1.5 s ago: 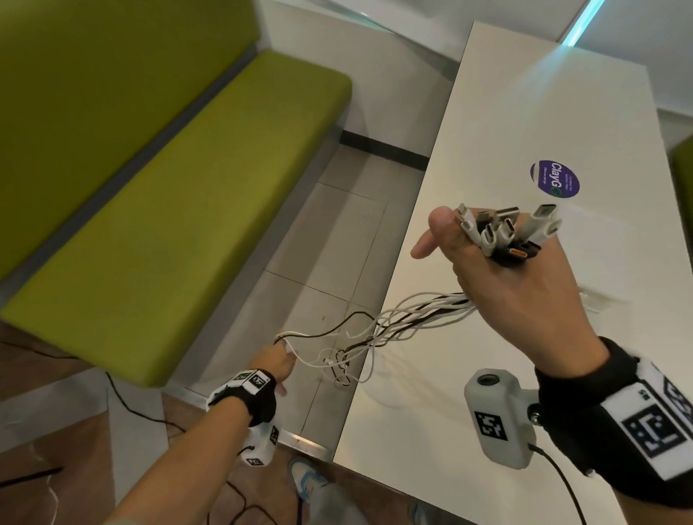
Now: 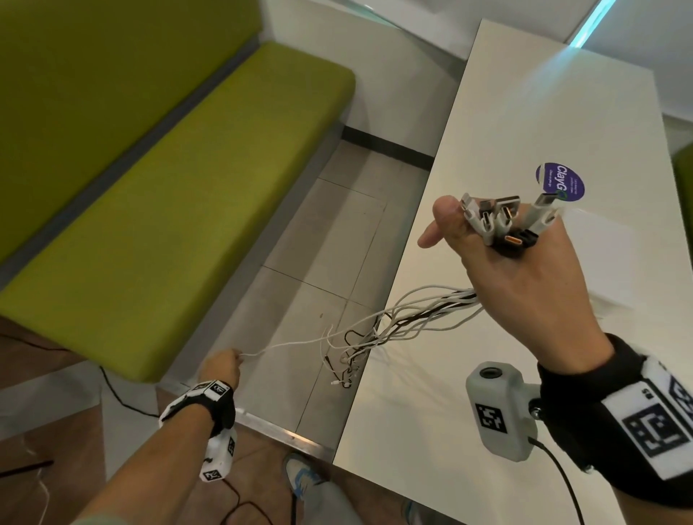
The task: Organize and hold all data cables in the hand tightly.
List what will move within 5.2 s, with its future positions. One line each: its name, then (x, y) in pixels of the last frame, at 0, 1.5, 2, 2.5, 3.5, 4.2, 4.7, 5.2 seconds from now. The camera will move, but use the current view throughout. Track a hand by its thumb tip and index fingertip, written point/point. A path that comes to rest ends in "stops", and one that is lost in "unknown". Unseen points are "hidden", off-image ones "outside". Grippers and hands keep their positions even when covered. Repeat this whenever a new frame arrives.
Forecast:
bundle of black and white data cables: (453, 301) (441, 308) (436, 309) (403, 306) (620, 371) outside (643, 522) (583, 451)
left hand: (237, 357)/(239, 359) (210, 329)/(219, 332) (230, 348)/(232, 331) (273, 359)/(275, 356) (572, 405)/(563, 383) outside/(643, 492) (570, 495)/(521, 467) (395, 371)/(405, 367)
right hand: (441, 199)/(424, 249) (413, 218)/(403, 264) (398, 217)/(391, 263) (370, 227)/(368, 274) (631, 351)/(586, 382) outside outside outside

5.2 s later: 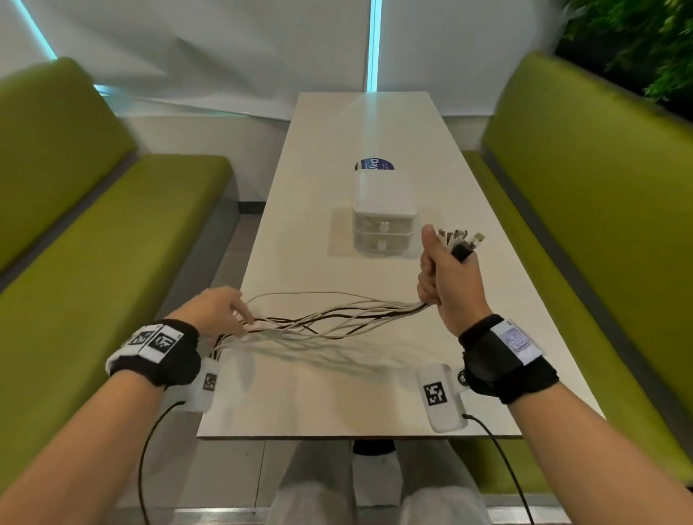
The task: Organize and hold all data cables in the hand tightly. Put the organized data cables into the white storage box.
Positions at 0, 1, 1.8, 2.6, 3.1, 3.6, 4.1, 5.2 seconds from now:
bundle of black and white data cables: (379, 312) (391, 310) (396, 302) (394, 289) (397, 270) (408, 277) (416, 279) (397, 318)
left hand: (241, 330)/(252, 324) (383, 317)/(360, 316) (380, 315)/(368, 327) (374, 291)/(345, 315) (367, 266)/(365, 303) (403, 299)/(398, 299) (392, 314)/(392, 305) (385, 332)/(357, 348)
right hand: (427, 226)/(436, 266) (387, 259)/(406, 292) (369, 298)/(398, 342) (394, 309)/(411, 306) (375, 268)/(383, 289) (372, 262)/(391, 289) (386, 258)/(389, 288) (389, 256)/(416, 281)

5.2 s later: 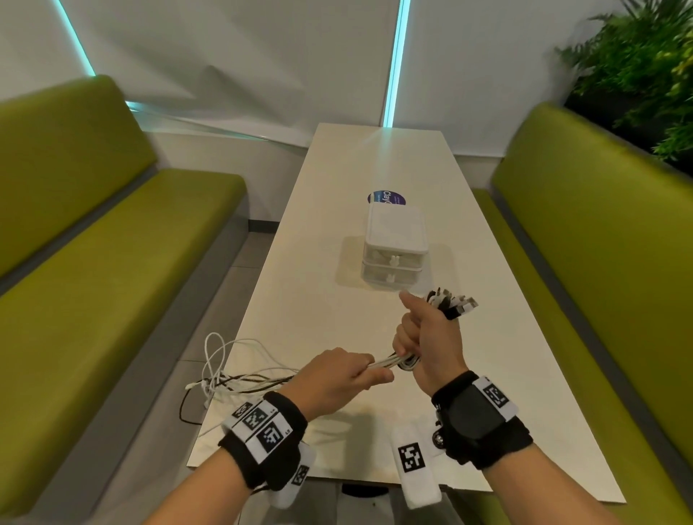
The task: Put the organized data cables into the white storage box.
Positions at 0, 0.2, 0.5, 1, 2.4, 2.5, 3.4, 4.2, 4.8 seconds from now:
bundle of black and white data cables: (405, 358) (407, 355) (412, 343) (394, 367) (381, 343) (381, 342) (378, 339) (405, 312) (415, 328)
left hand: (392, 372)/(361, 386) (389, 363)/(349, 382) (392, 358)/(357, 383) (372, 374)/(337, 387) (406, 368)/(369, 344) (404, 365)/(363, 344) (395, 362)/(386, 332) (359, 316)/(343, 348) (403, 332)/(398, 346)
right hand: (401, 294)/(428, 323) (404, 295)/(424, 316) (424, 275)/(406, 302) (387, 304)/(423, 334) (383, 357)/(367, 339) (384, 358)/(375, 346) (381, 355)/(360, 339) (379, 320)/(383, 322) (380, 306)/(415, 325)

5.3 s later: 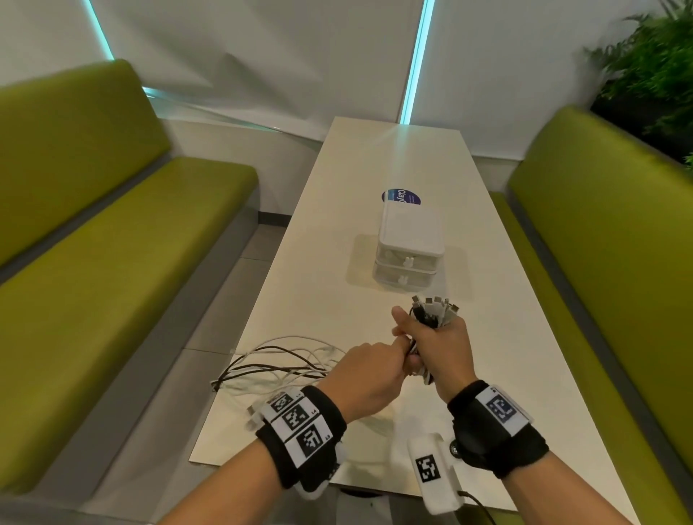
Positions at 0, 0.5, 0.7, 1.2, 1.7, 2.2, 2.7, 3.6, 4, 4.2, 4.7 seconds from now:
bundle of black and white data cables: (422, 330) (416, 347) (416, 352) (409, 352) (428, 354) (437, 366) (436, 360) (438, 358) (414, 320) (418, 319) (404, 332)
left hand: (413, 357)/(402, 351) (397, 382)/(367, 387) (352, 365)/(331, 365) (326, 359)/(308, 346) (311, 309)/(312, 323) (259, 311)/(248, 319) (390, 294)/(392, 285) (417, 375)/(388, 375) (412, 357)/(386, 358) (415, 355)/(397, 355) (382, 335)/(381, 339)
right hand: (394, 310)/(404, 329) (410, 300)/(411, 315) (413, 295)/(428, 318) (418, 299)/(428, 320) (455, 298)/(464, 318) (462, 310)/(471, 326) (445, 300)/(456, 319) (425, 298)/(447, 317) (391, 314)/(408, 318) (387, 303)/(406, 321) (369, 349)/(386, 327)

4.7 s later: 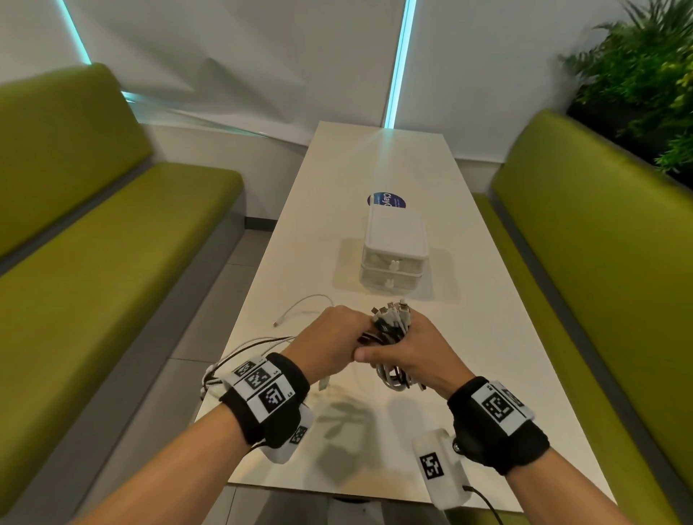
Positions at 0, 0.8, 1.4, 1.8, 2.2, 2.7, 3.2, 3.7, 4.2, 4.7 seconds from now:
bundle of black and white data cables: (390, 336) (394, 353) (391, 360) (390, 359) (378, 349) (405, 335) (409, 329) (399, 339) stops
left hand: (369, 340)/(367, 344) (391, 361)/(359, 357) (369, 357)/(363, 370) (366, 350)/(356, 365) (363, 351)/(351, 369) (370, 342)/(344, 361) (377, 325)/(366, 352) (395, 337)/(382, 332) (410, 387)/(386, 364) (387, 363)/(367, 293)
right hand: (355, 355)/(371, 332) (360, 379)/(376, 370) (374, 377)/(367, 357) (371, 385)/(360, 366) (367, 369)/(369, 348) (390, 346)/(393, 349) (383, 314)/(394, 330) (380, 308)/(384, 330) (366, 325)/(384, 333) (390, 308)/(396, 315)

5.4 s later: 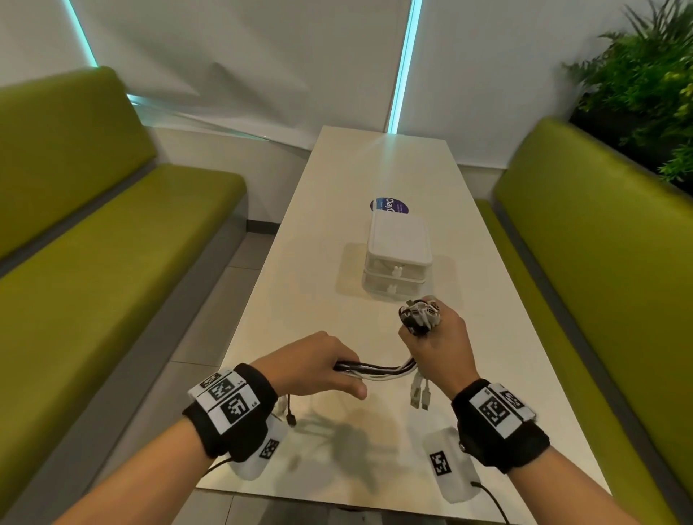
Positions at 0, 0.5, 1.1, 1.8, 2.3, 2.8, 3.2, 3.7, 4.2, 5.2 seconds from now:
bundle of black and white data cables: (409, 346) (414, 348) (387, 368) (384, 362) (383, 353) (386, 345) (400, 331) (410, 332) (411, 328) (412, 318)
left hand: (371, 388)/(341, 383) (371, 368)/(353, 381) (361, 379)/(339, 373) (365, 354)/(354, 357) (359, 341)/(355, 352) (366, 354)/(352, 361) (361, 327)/(374, 326) (390, 330)/(401, 324) (395, 339)/(368, 284) (313, 321)/(300, 342)
right hand: (406, 329)/(408, 322) (397, 345)/(405, 334) (365, 381)/(384, 363) (374, 380)/(377, 349) (362, 364)/(369, 321) (364, 354)/(372, 326) (379, 322)/(403, 304) (390, 318)/(417, 298) (387, 314)/(413, 279) (399, 332)/(408, 290)

